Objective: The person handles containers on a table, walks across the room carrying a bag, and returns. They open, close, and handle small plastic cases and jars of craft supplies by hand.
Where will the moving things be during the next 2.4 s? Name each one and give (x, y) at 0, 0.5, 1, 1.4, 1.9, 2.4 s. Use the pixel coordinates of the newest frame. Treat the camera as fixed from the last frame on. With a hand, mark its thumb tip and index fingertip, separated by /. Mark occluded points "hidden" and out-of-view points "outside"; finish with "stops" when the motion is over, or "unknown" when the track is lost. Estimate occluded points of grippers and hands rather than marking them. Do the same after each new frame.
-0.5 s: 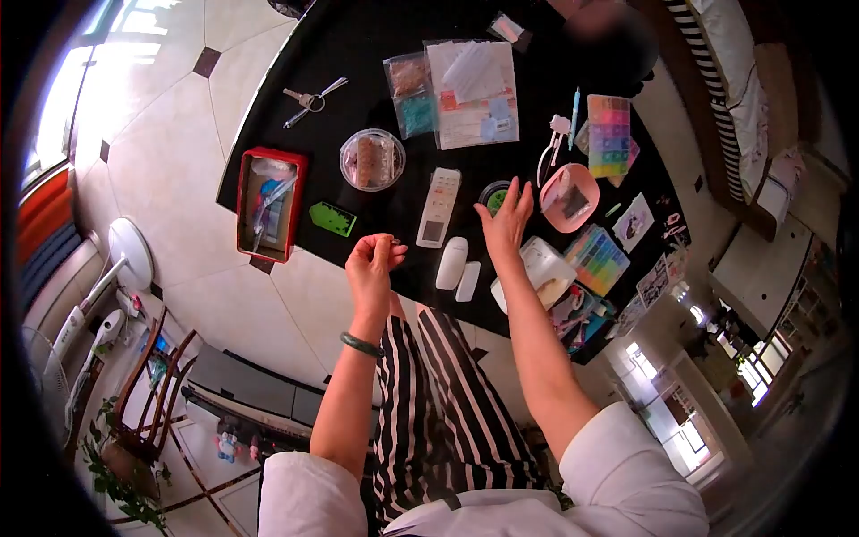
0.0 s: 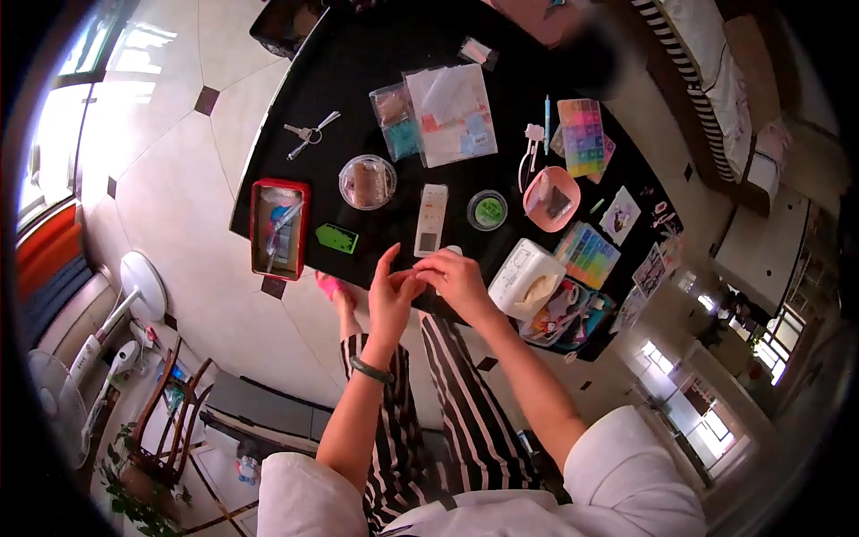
left hand: (414, 276)/(399, 247) (268, 309)/(271, 288) (146, 290)/(157, 280) (121, 211)/(127, 211) (150, 78)/(157, 73) (271, 9)/(270, 10)
right hand: (423, 275)/(421, 263) (270, 310)/(277, 307) (140, 291)/(139, 286) (116, 228)/(110, 201) (160, 178)/(166, 164) (337, 157)/(393, 193)

